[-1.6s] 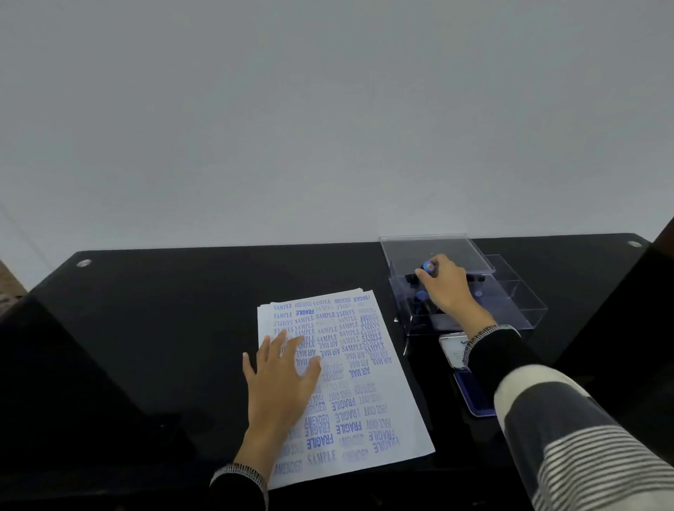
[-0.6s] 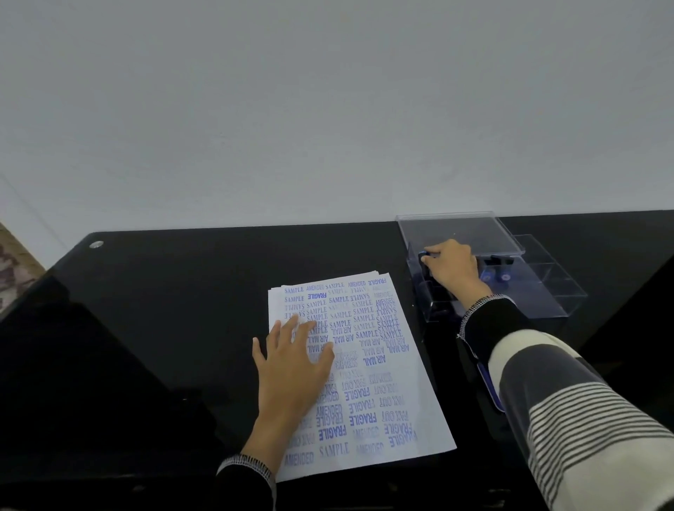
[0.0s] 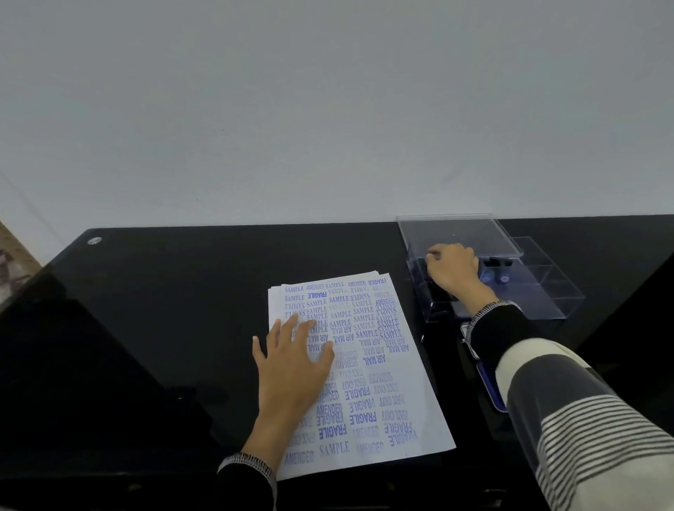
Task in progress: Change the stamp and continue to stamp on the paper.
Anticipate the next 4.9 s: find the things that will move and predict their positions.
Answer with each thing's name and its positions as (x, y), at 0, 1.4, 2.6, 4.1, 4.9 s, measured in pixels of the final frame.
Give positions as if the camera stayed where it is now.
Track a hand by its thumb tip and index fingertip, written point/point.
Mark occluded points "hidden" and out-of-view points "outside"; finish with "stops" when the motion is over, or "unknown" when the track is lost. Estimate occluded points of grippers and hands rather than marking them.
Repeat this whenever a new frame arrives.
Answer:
black rubber stamp with blue cap: hidden (446, 251) (537, 350) (516, 352) (516, 355)
left hand: (329, 339)/(312, 315) (329, 338)/(314, 314) (359, 346)/(360, 329) (488, 413)/(471, 364) (337, 332)/(345, 322)
right hand: (433, 254)/(430, 251) (442, 253)/(462, 259) (521, 342)/(535, 359) (501, 355)/(511, 350) (504, 357)/(516, 360)

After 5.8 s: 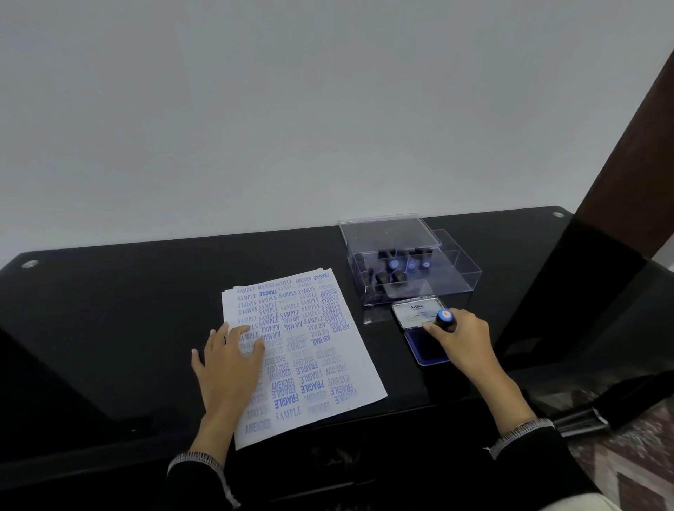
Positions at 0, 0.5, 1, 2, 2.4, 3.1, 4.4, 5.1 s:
black rubber stamp with blue cap: (443, 321) (439, 326) (438, 327) (369, 320) (347, 320) (344, 321) (386, 312) (442, 319)
right hand: (426, 322)/(432, 320) (425, 334)/(437, 325) (427, 334)/(436, 327) (359, 323)/(366, 320) (339, 322)/(344, 313) (337, 322)/(344, 317) (374, 307)/(388, 303) (426, 318)/(426, 322)

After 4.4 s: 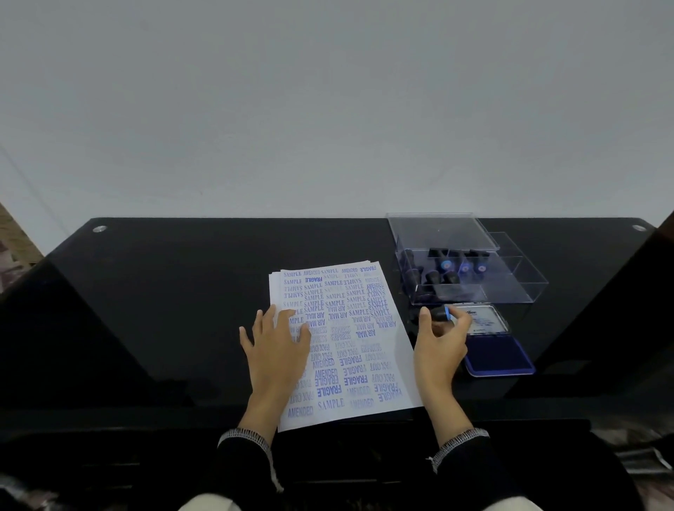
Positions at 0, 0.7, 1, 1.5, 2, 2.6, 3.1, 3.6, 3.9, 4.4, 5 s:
black rubber stamp with blue cap: (440, 315) (502, 330) (490, 330) (489, 329) (486, 330) (483, 331) (480, 332) (480, 332) (482, 332) (457, 328) (402, 314)
right hand: (427, 308)/(443, 306) (484, 327)/(484, 331) (473, 324)/(481, 332) (478, 324)/(489, 328) (478, 330)/(487, 334) (479, 331)/(485, 334) (478, 330)/(483, 330) (478, 330)/(481, 329) (479, 329)/(485, 330) (442, 321)/(453, 329) (394, 314)/(400, 319)

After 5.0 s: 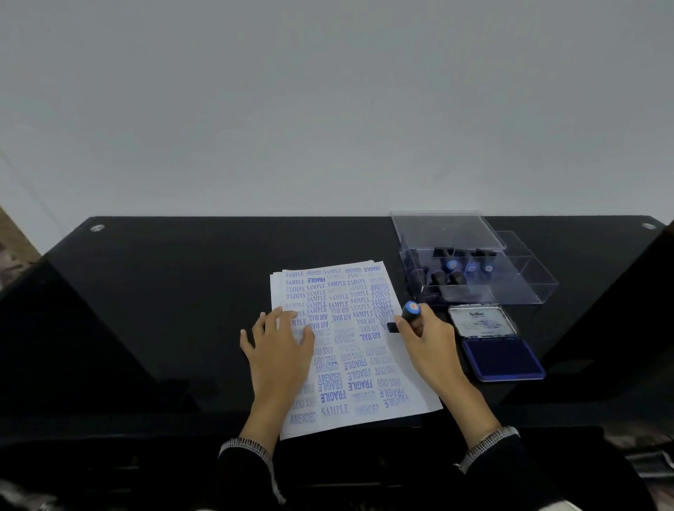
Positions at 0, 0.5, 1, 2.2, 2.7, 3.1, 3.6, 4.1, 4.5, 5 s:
black rubber stamp with blue cap: (408, 316) (401, 321) (400, 320) (399, 321) (400, 321) (400, 321) (432, 307) (458, 313) (510, 324) (553, 346)
left hand: (307, 325)/(294, 311) (307, 325)/(294, 312) (307, 326)/(294, 312) (306, 325)/(294, 312) (307, 325)/(296, 312) (306, 325)/(295, 313) (307, 325)/(296, 313) (309, 326)/(308, 316) (350, 331)/(358, 314) (497, 378)/(465, 325)
right hand: (399, 316)/(405, 321) (391, 322)/(397, 322) (390, 324)/(397, 322) (390, 323)/(399, 325) (389, 324)/(399, 324) (392, 321)/(400, 320) (413, 308)/(418, 316) (454, 301)/(444, 315) (508, 317)/(502, 320) (540, 341)/(552, 356)

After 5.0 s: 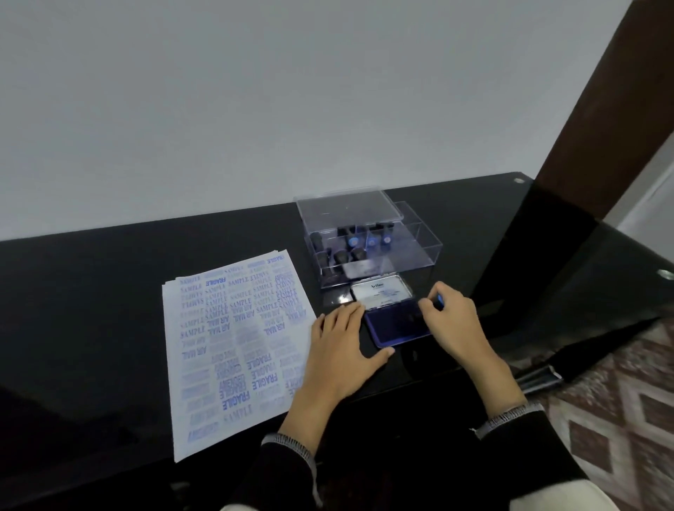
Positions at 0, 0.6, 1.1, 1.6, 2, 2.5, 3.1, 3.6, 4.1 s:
black rubber stamp with blue cap: (435, 303) (418, 309) (408, 311) (408, 311) (410, 312) (412, 312) (412, 313) (412, 314) (417, 305)
white paper sheets with blue stamp marks: (240, 345) (240, 345) (240, 345) (240, 345) (240, 345) (246, 333) (254, 339) (269, 334) (270, 335)
left hand: (391, 343)/(363, 299) (389, 340)/(363, 297) (389, 340)/(363, 297) (389, 340)/(363, 296) (388, 341)/(364, 298) (268, 286)/(276, 278) (236, 319)/(207, 314) (227, 317)/(209, 302) (222, 318)/(218, 312)
right hand: (424, 301)/(435, 312) (409, 314)/(418, 313) (407, 318)/(409, 312) (407, 318)/(405, 310) (410, 318)/(409, 313) (413, 318)/(412, 313) (413, 318)/(414, 315) (412, 317)/(413, 313) (402, 305)/(411, 306)

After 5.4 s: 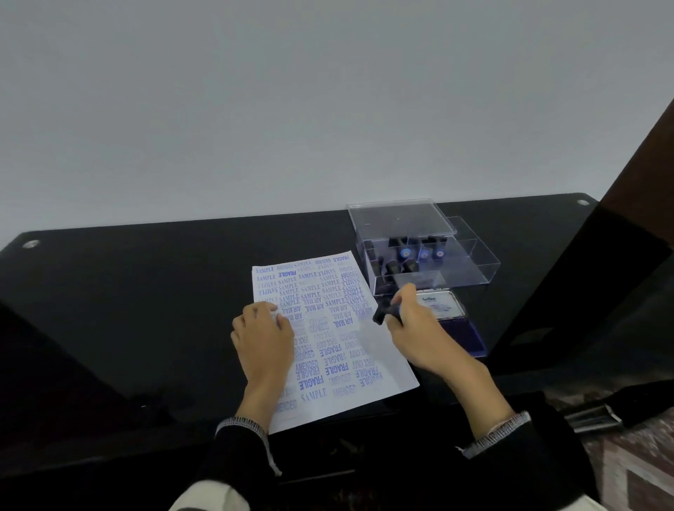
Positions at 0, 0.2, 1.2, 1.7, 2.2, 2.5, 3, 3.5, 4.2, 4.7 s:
black rubber stamp with blue cap: (388, 311) (379, 304) (367, 311) stops
left hand: (279, 316)/(274, 307) (284, 313)/(275, 307) (283, 314)/(274, 308) (284, 313)/(274, 309) (284, 313)/(274, 308) (284, 314)/(274, 308) (284, 312)/(273, 307) (284, 313)/(274, 307) (285, 311)/(274, 305) (307, 307)/(247, 301)
right hand: (388, 315)/(393, 309) (373, 302)/(386, 307) (360, 309)/(371, 312) stops

